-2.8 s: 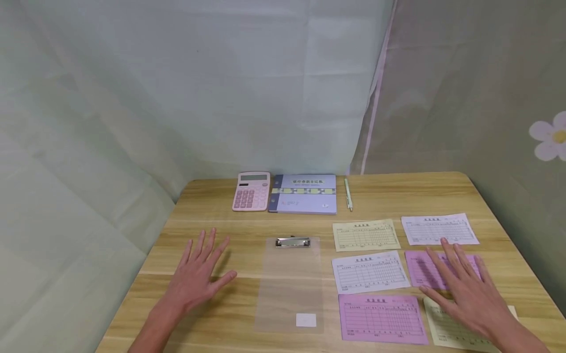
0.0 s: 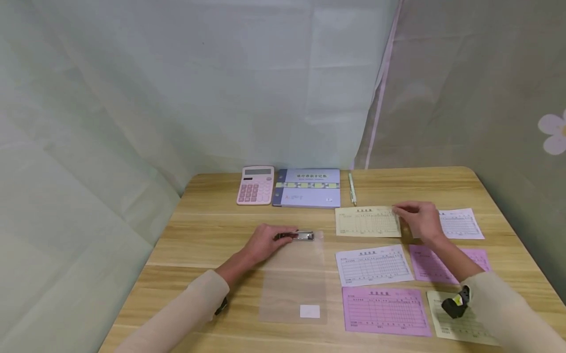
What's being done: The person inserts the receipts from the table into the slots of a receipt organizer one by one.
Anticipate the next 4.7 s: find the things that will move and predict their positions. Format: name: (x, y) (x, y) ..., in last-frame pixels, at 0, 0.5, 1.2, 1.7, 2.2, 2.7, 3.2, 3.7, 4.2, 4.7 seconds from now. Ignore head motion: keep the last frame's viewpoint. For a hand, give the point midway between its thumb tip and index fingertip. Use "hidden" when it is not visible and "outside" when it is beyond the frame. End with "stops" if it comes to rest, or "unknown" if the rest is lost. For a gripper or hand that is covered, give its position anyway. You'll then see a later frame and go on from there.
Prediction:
yellow paper receipt: (367, 222) (348, 229) (314, 266) (305, 263) (303, 264) stops
right hand: (386, 208) (367, 212) (325, 238) (315, 239) (311, 237) stops

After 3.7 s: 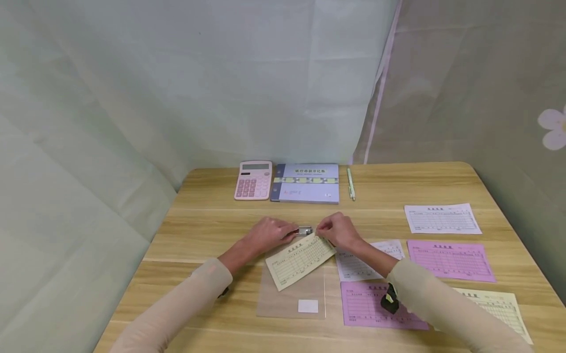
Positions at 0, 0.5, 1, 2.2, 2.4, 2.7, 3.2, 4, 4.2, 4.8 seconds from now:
yellow paper receipt: (300, 261) (299, 260) (299, 259) (298, 255) (299, 255) (297, 255) (298, 252) stops

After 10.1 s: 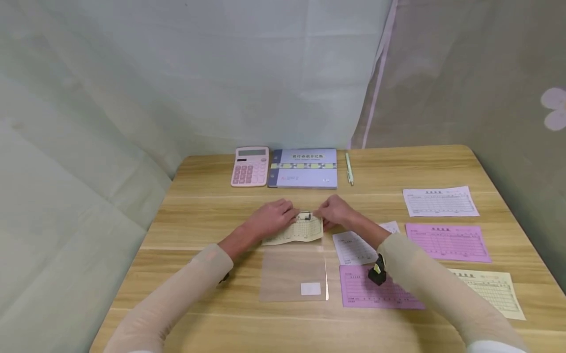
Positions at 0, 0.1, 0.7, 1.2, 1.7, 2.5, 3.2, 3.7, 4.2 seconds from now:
left hand: (288, 216) (288, 215) (288, 215) (288, 216) (272, 210) (275, 210) (285, 216) stops
right hand: (305, 217) (306, 217) (306, 218) (309, 219) (317, 214) (373, 218) (384, 227) stops

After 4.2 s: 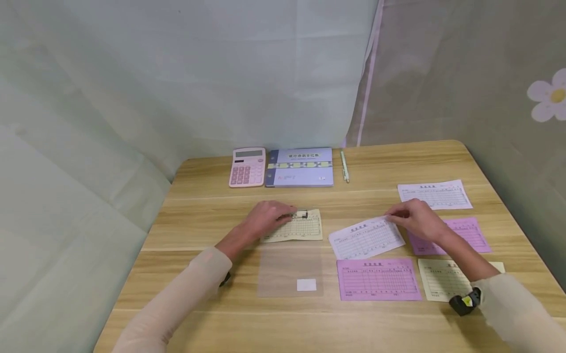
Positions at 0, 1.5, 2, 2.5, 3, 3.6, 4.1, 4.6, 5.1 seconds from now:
white paper receipt: (366, 237) (306, 245) (297, 244) (293, 241) (292, 238) stops
right hand: (378, 219) (314, 220) (306, 220) (303, 220) stops

